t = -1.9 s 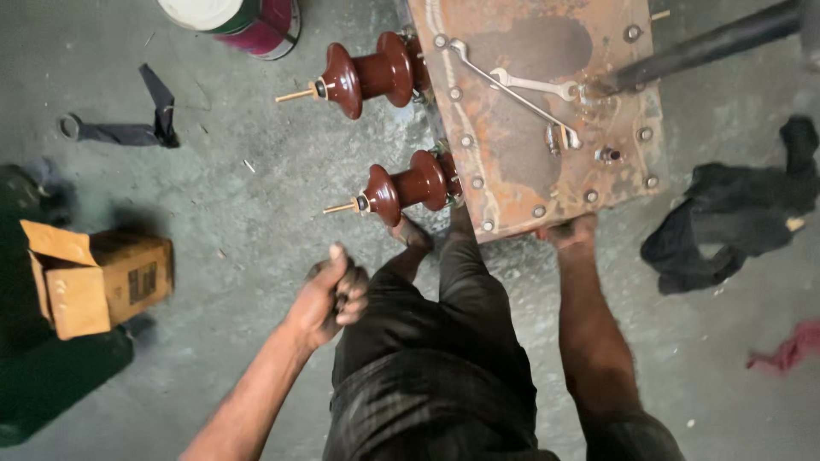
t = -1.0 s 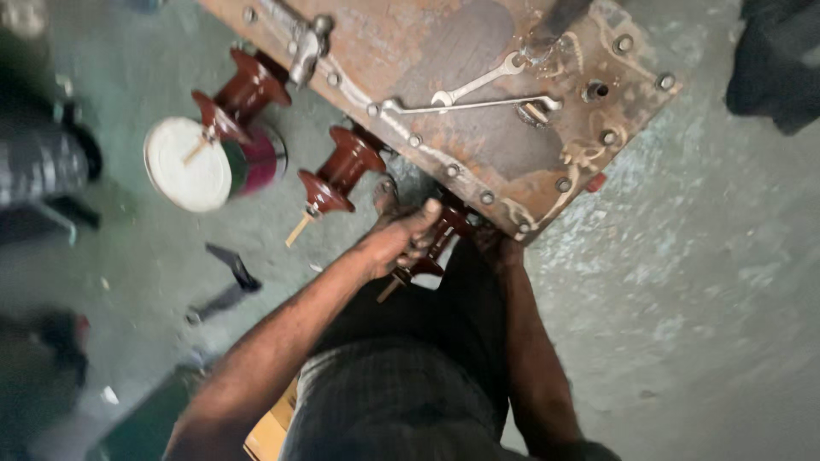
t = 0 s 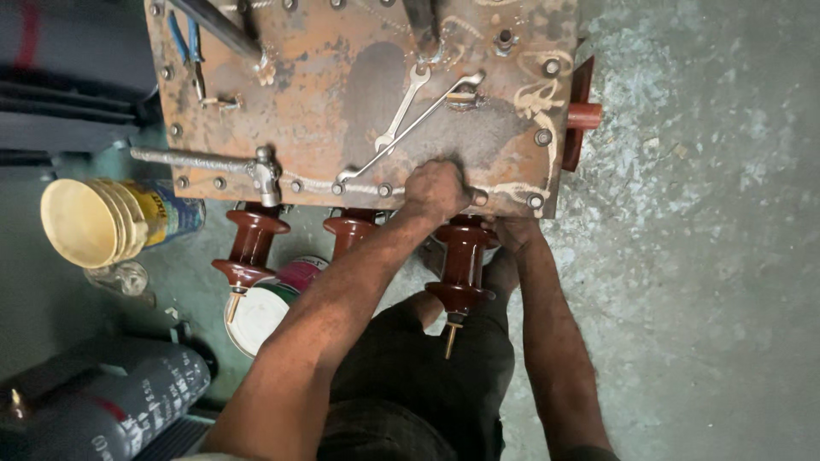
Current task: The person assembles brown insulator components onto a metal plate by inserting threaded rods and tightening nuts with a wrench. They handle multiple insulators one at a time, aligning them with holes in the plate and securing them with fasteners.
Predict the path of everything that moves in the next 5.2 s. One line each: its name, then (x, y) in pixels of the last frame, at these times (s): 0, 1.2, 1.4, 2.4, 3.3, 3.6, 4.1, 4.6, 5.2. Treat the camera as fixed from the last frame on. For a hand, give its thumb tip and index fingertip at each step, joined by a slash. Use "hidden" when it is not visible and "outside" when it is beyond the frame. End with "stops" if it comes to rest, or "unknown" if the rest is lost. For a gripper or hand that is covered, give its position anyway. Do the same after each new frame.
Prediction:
left hand: (492, 198)/(457, 179) (468, 200)/(441, 175) (463, 199)/(437, 182) (474, 192)/(444, 179) (453, 205)/(430, 188) (443, 209)/(422, 193) (447, 209)/(431, 199) (457, 206)/(433, 195) (448, 202)/(435, 193)
right hand: (482, 192)/(479, 183) (480, 205)/(478, 190) (469, 196)/(464, 187) (477, 184)/(479, 189) (457, 198)/(449, 202) (464, 198)/(446, 200) (478, 190)/(455, 192) (482, 182)/(454, 189) (487, 190)/(459, 198)

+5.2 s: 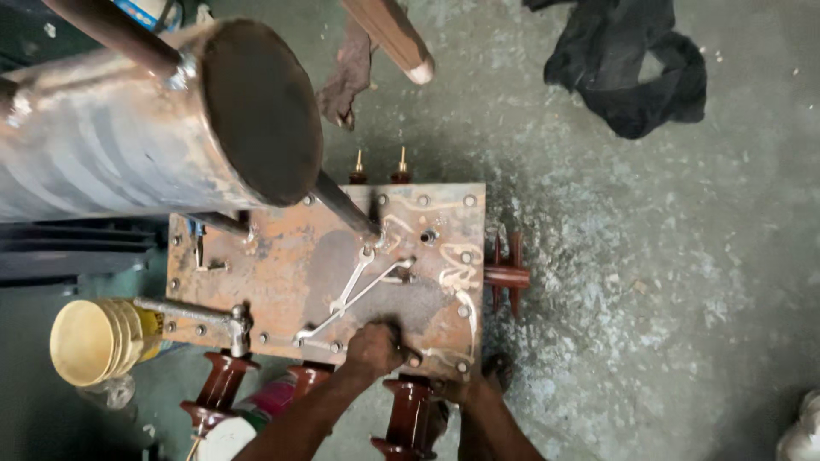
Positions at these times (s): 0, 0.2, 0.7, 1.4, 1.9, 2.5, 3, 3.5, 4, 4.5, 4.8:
left hand: (408, 352)/(396, 341) (406, 354)/(393, 343) (401, 358)/(391, 348) (398, 355)/(386, 347) (402, 354)/(389, 348) (404, 357)/(388, 345) (403, 355)/(389, 342) (395, 360)/(386, 351) (395, 366)/(382, 359) stops
right hand: (443, 342)/(418, 348) (438, 339)/(413, 345) (435, 343)/(410, 347) (412, 375)/(410, 358) (421, 363)/(417, 351) (415, 365)/(408, 349) (421, 350)/(417, 352) (413, 362)/(412, 374) (410, 377)/(409, 379) stops

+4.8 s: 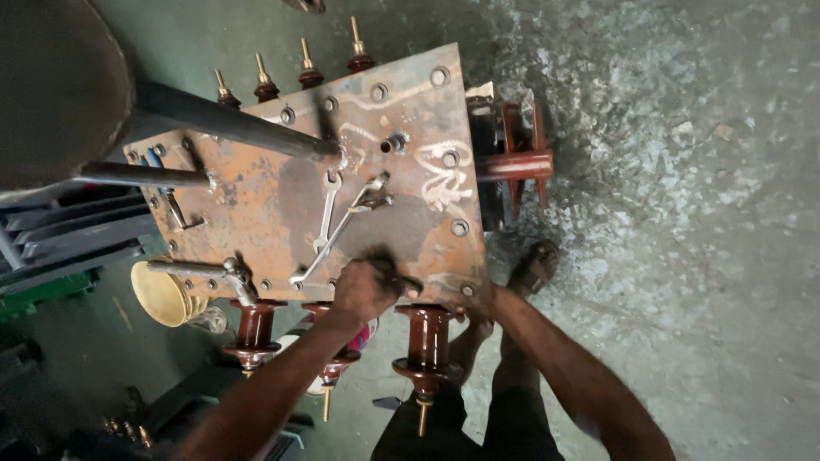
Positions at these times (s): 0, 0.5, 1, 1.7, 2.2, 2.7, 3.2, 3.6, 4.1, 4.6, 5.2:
long steel ring spanner: (337, 232) (337, 232) (337, 232) (337, 232) (337, 232) (337, 232) (364, 204) (364, 204) (364, 204) (364, 204) (352, 184)
short steel open-ended wrench: (327, 211) (327, 211) (327, 211) (327, 211) (327, 211) (327, 211) (347, 196) (349, 192) (348, 185) (348, 179) (345, 174)
left hand: (405, 286)/(394, 279) (397, 290)/(388, 282) (403, 287)/(387, 278) (402, 285)/(391, 276) (404, 276)/(389, 267) (425, 273)/(398, 260) (402, 278)/(385, 248) (402, 273)/(384, 242) (393, 267)/(379, 235) (392, 264)/(379, 232) (369, 254)/(359, 228)
right hand: (431, 295)/(425, 293) (432, 284)/(419, 293) (422, 298)/(415, 299) (420, 300)/(427, 305) (422, 283)/(418, 282) (424, 276)/(424, 280) (421, 347)/(426, 340) (404, 273)/(401, 264) (405, 250)/(400, 246) (411, 253)/(402, 246) (382, 247)/(379, 244)

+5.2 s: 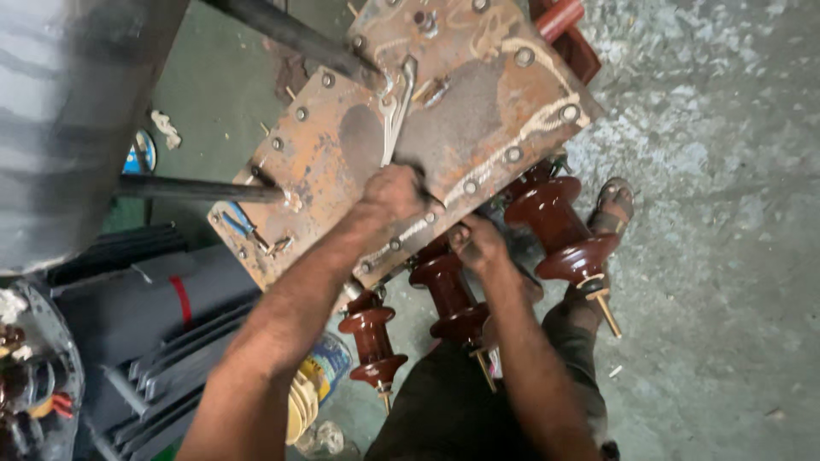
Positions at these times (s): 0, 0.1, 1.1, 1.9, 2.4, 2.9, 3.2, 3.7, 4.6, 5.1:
long steel ring spanner: (397, 127) (383, 128) (367, 135) stops
left hand: (443, 202)/(422, 187) (432, 213)/(413, 201) (433, 226)/(410, 212) (425, 226)/(408, 210) (429, 223)/(413, 204) (431, 219)/(410, 200) stops
right hand: (452, 198)/(448, 195) (437, 201)/(435, 201) (470, 222)/(472, 211) (429, 205)/(423, 208) (440, 202)/(435, 202) (438, 196)/(434, 199) (435, 194)/(434, 197) (442, 198)/(438, 199) (440, 201)/(439, 207) (436, 207)/(425, 209)

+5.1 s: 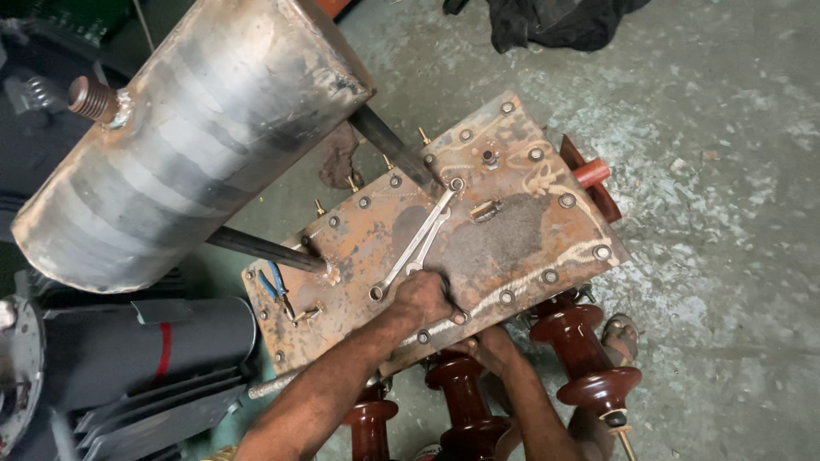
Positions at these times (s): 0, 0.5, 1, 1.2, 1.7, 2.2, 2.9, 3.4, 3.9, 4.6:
left hand: (459, 322)/(440, 300) (460, 323)/(441, 302) (461, 322)/(443, 302) (460, 323)/(444, 304) (460, 323)/(439, 302) (437, 344)/(416, 333) (439, 342)/(424, 313) (435, 334)/(419, 308) (438, 336)/(419, 310) (441, 279)/(421, 283)
right hand: (462, 312)/(450, 312) (467, 301)/(456, 309) (453, 325)/(444, 313) (456, 321)/(448, 317) (457, 306)/(448, 310) (440, 379)/(440, 369) (437, 330)/(429, 315) (437, 323)/(424, 309) (437, 321)/(422, 307) (492, 372)/(487, 381)

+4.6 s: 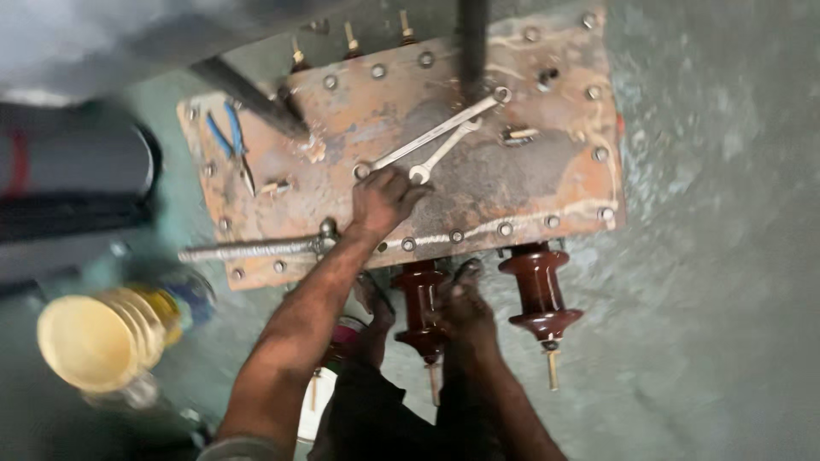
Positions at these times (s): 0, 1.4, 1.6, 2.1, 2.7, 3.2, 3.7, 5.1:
handful of small steel nuts: hidden (416, 184) (399, 187) stops
left hand: (434, 189)/(412, 187) (394, 133)/(397, 141) (325, 174)/(356, 171) (392, 268)/(387, 257) (406, 262)/(417, 252) (408, 273)/(404, 261) (404, 232)/(400, 224) (386, 230)/(410, 222)
right hand: (453, 287)/(443, 292) (475, 202)/(468, 171) (474, 208)/(478, 182) (422, 202)/(407, 181) (473, 273)/(468, 269) (469, 249)/(458, 237) (463, 192)/(457, 183) (421, 228)/(401, 219)

